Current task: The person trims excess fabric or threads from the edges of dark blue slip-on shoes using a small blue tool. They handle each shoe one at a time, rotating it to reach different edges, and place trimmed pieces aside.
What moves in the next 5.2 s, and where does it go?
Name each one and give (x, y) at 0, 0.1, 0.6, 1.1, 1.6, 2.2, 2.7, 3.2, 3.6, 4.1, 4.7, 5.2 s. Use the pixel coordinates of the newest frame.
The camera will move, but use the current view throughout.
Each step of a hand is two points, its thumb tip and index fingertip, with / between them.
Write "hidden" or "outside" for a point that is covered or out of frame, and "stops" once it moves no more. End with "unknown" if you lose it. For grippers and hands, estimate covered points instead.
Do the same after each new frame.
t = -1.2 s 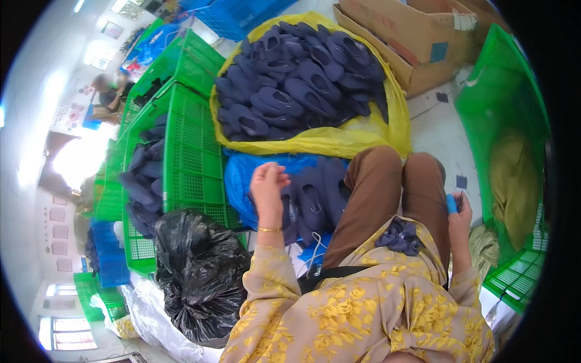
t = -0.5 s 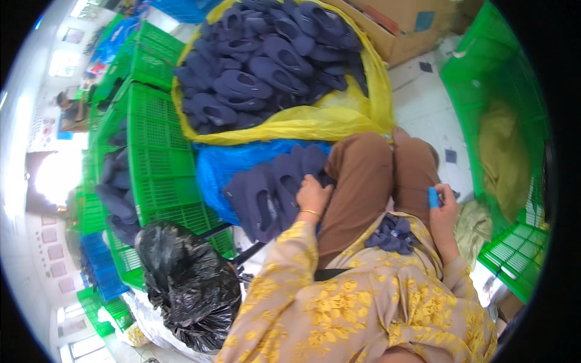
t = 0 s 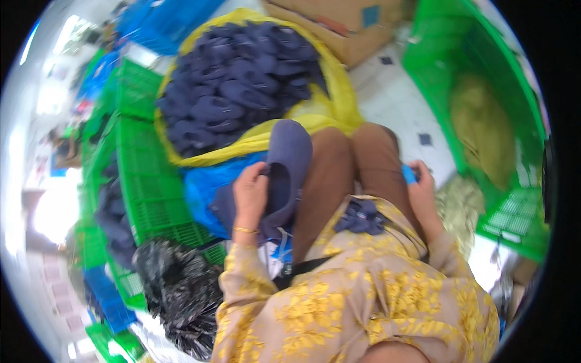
dark blue slip-on shoe: (284, 177) (317, 176) (381, 180) (375, 181) stops
small dark blue fabric bow: hidden hidden hidden (391, 216) (381, 222) (371, 237) (366, 256) (367, 260) stops
small thread snips: hidden hidden hidden (425, 215) (414, 222) (407, 245) (399, 261) (399, 270) (401, 270) (397, 274) (405, 269) (404, 273)
left hand: (265, 176)/(266, 166) (289, 171)/(295, 161) (357, 188)/(362, 183) (363, 211)/(369, 224) (374, 228)/(378, 216) (361, 244)/(368, 230) (359, 259)/(367, 251) (360, 261)/(364, 256) (361, 263)/(367, 258) (362, 260)/(366, 256) (364, 262)/(370, 256) (365, 265)/(370, 255)
right hand: (406, 169)/(409, 171) (415, 173)/(417, 174) (386, 236)/(383, 224) (401, 222)/(401, 212) (396, 228)/(398, 214) (402, 243)/(396, 232) (400, 258)/(386, 248) (400, 263)/(388, 258) (401, 264)/(392, 263) (394, 268)/(382, 263) (394, 272)/(378, 260) (399, 276)/(379, 260)

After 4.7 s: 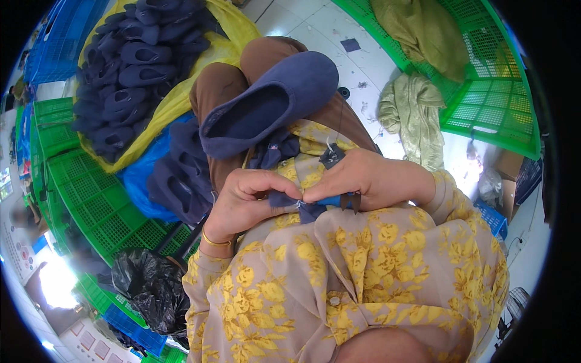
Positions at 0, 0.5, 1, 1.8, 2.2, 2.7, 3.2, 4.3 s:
small dark blue fabric bow: (298, 205) (299, 202) (298, 201) (300, 197) (297, 180) (278, 169) (272, 160) (304, 90)
small thread snips: (350, 201) (350, 206) (346, 203) (337, 191) (331, 196) (320, 204) (513, 71) (337, 102)
left hand: (293, 206)/(296, 197) (295, 209)/(296, 195) (294, 208)/(297, 193) (293, 201)/(298, 187) (290, 185)/(292, 173) (285, 169)/(287, 158) (263, 162)/(267, 151) (283, 104)/(290, 105)
right hand: (340, 207)/(303, 201) (347, 211)/(307, 201) (346, 205)/(308, 201) (327, 203)/(310, 187) (317, 169)/(310, 154) (307, 174)/(303, 169) unknown

